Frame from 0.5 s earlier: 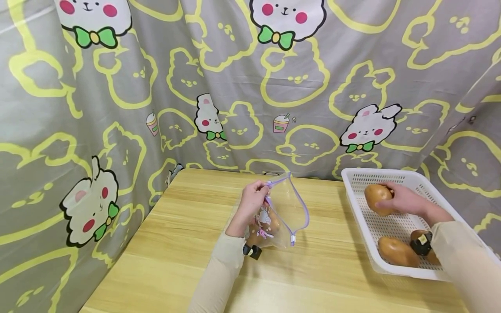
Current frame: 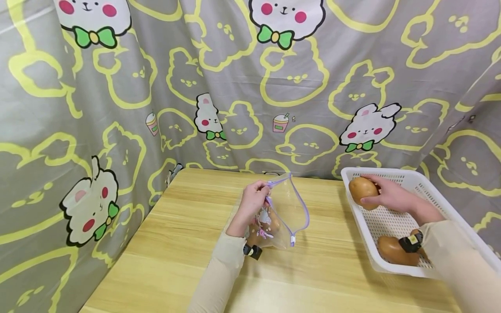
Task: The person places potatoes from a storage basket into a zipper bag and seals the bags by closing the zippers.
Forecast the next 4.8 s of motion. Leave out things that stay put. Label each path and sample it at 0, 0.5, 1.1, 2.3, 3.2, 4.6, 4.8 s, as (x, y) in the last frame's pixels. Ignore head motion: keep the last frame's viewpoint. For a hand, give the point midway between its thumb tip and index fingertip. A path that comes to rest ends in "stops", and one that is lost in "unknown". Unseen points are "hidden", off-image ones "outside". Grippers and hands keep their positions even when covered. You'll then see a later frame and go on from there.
plump brown potato: (365, 192) (349, 193) (330, 197) (300, 201) (290, 205) (287, 203) (286, 202)
right hand: (362, 189) (349, 191) (327, 197) (298, 201) (289, 204) (288, 202) (289, 199)

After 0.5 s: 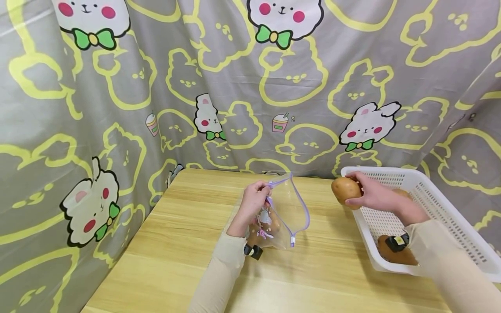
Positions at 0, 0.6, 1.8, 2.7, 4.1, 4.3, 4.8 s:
plump brown potato: (348, 192) (329, 196) (298, 200) (289, 205) (285, 202) (285, 201) (269, 207)
right hand: (348, 190) (327, 196) (298, 201) (289, 203) (287, 202) (289, 199) (291, 198)

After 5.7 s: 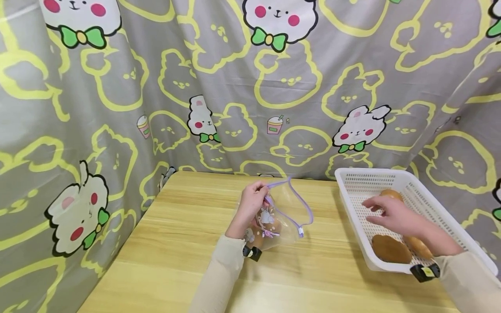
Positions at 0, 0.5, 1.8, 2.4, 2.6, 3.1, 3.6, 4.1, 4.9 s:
oblong brown potato: (391, 250) (391, 250) (389, 244) (385, 223) (374, 216) (340, 205) (310, 209) (295, 213) (288, 219)
right hand: (366, 214) (382, 235) (386, 242) (381, 221) (369, 217) (335, 206) (303, 210) (287, 211) (286, 220)

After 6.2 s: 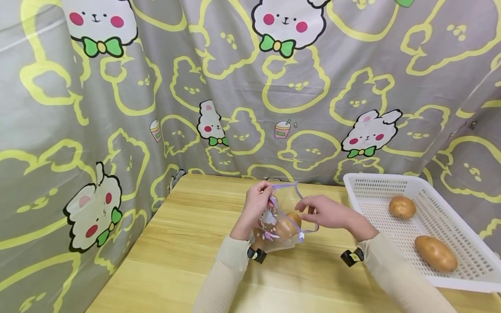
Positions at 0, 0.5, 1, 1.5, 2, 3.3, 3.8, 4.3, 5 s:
oval brown potato: (402, 207) (402, 207) (402, 207) (401, 207) (401, 208) (390, 213) (383, 201) (358, 196) (313, 209)
right hand: (300, 216) (348, 195) (381, 194) (400, 200) (401, 200) (390, 209) (382, 198) (358, 196) (312, 209)

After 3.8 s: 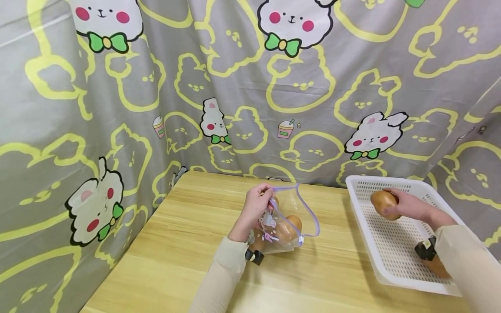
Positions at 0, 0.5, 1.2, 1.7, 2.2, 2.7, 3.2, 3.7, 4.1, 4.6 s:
oval brown potato: (386, 204) (360, 199) (314, 211) (298, 213) (293, 208) (290, 203) (278, 208) stops
right hand: (384, 201) (360, 199) (313, 211) (297, 212) (292, 209) (290, 204) (293, 203) (326, 207) (377, 215) (424, 236)

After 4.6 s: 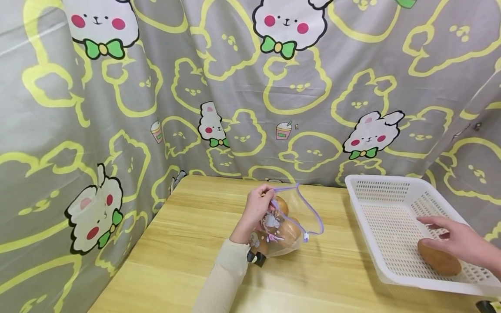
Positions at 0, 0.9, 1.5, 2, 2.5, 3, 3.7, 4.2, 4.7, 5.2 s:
long brown potato: (439, 257) (436, 258) (433, 259) (433, 259) (438, 247) (412, 224) (358, 215) (326, 213) (305, 216) (298, 216)
right hand: (424, 234) (430, 241) (429, 245) (428, 251) (432, 239) (405, 216) (351, 213) (319, 212) (299, 213) (293, 210)

